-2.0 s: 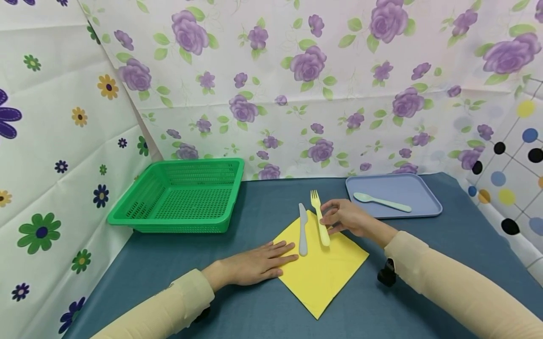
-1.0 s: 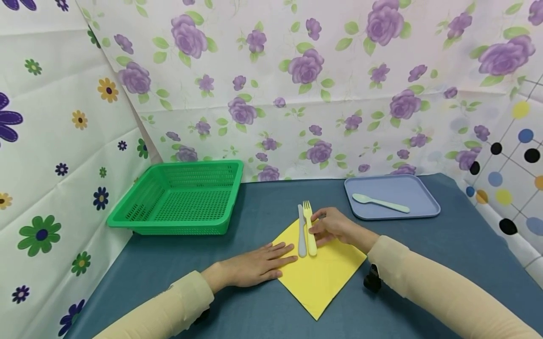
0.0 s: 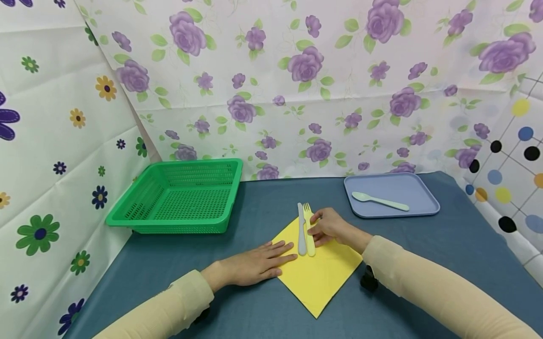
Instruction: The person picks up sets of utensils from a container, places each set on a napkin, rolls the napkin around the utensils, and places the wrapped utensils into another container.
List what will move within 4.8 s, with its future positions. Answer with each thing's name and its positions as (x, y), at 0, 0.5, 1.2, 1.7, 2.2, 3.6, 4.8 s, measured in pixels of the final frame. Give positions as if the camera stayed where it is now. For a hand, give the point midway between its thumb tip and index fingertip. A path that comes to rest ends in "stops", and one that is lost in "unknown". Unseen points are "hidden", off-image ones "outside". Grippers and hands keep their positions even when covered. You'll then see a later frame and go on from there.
right hand: (304, 226) (304, 226) (305, 226) (306, 226) (308, 223) (346, 200) (374, 188)

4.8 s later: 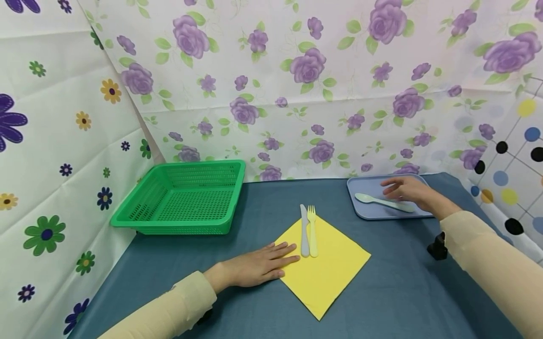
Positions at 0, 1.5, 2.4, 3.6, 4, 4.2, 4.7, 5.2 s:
pale green plastic spoon: (384, 202) (384, 202) (382, 202) (375, 191) (370, 191) (368, 192) (362, 196) (357, 200)
right hand: (378, 189) (377, 196) (377, 203) (368, 189) (363, 189) (362, 190) (356, 194) (350, 197)

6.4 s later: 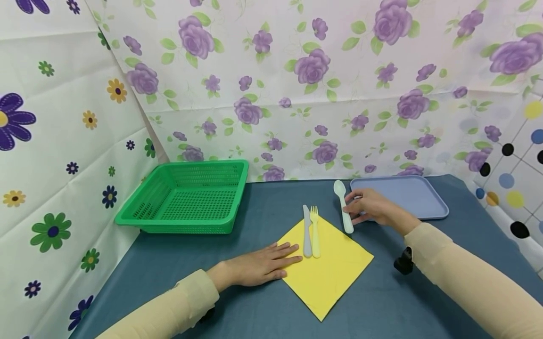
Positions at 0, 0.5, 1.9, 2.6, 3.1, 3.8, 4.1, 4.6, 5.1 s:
pale green plastic spoon: (344, 206) (337, 212) (324, 229) stops
right hand: (337, 203) (332, 209) (319, 226) (318, 229) (319, 230) (319, 230) (319, 230) (323, 223) (325, 219)

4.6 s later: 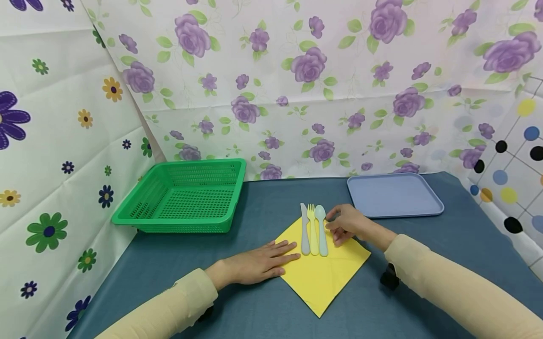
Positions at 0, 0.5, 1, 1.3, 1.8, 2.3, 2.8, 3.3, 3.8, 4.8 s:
right hand: (320, 221) (323, 217) (326, 220) (326, 221) (327, 225) (327, 234) (325, 249) (325, 265) (327, 279) (328, 281)

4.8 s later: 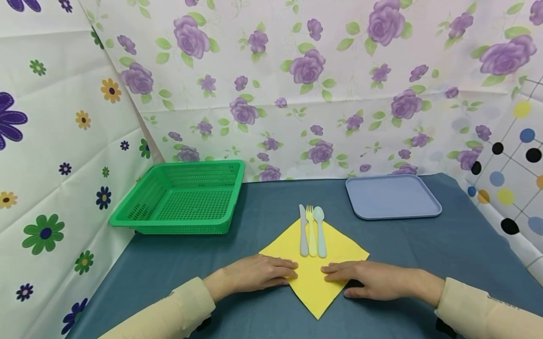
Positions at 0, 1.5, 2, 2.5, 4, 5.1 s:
yellow paper napkin: (315, 262) (314, 261) (315, 261) (314, 261) (312, 246) (313, 239)
left hand: (289, 278) (287, 273) (288, 271) (288, 269) (284, 249) (289, 231)
right hand: (326, 283) (324, 276) (332, 284) (328, 274) (330, 247) (329, 235)

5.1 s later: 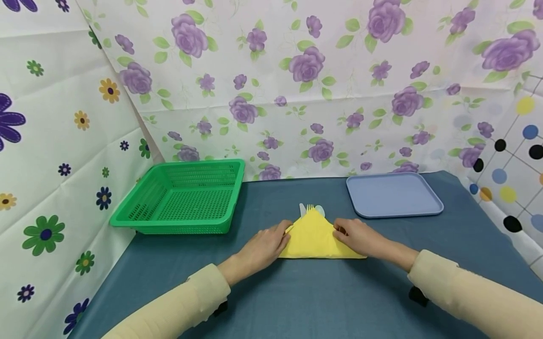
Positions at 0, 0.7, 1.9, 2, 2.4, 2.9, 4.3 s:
left hand: (289, 230) (310, 242) (311, 238) stops
right hand: (330, 234) (328, 231) (326, 228) (325, 229) (322, 250) (322, 261) (352, 266)

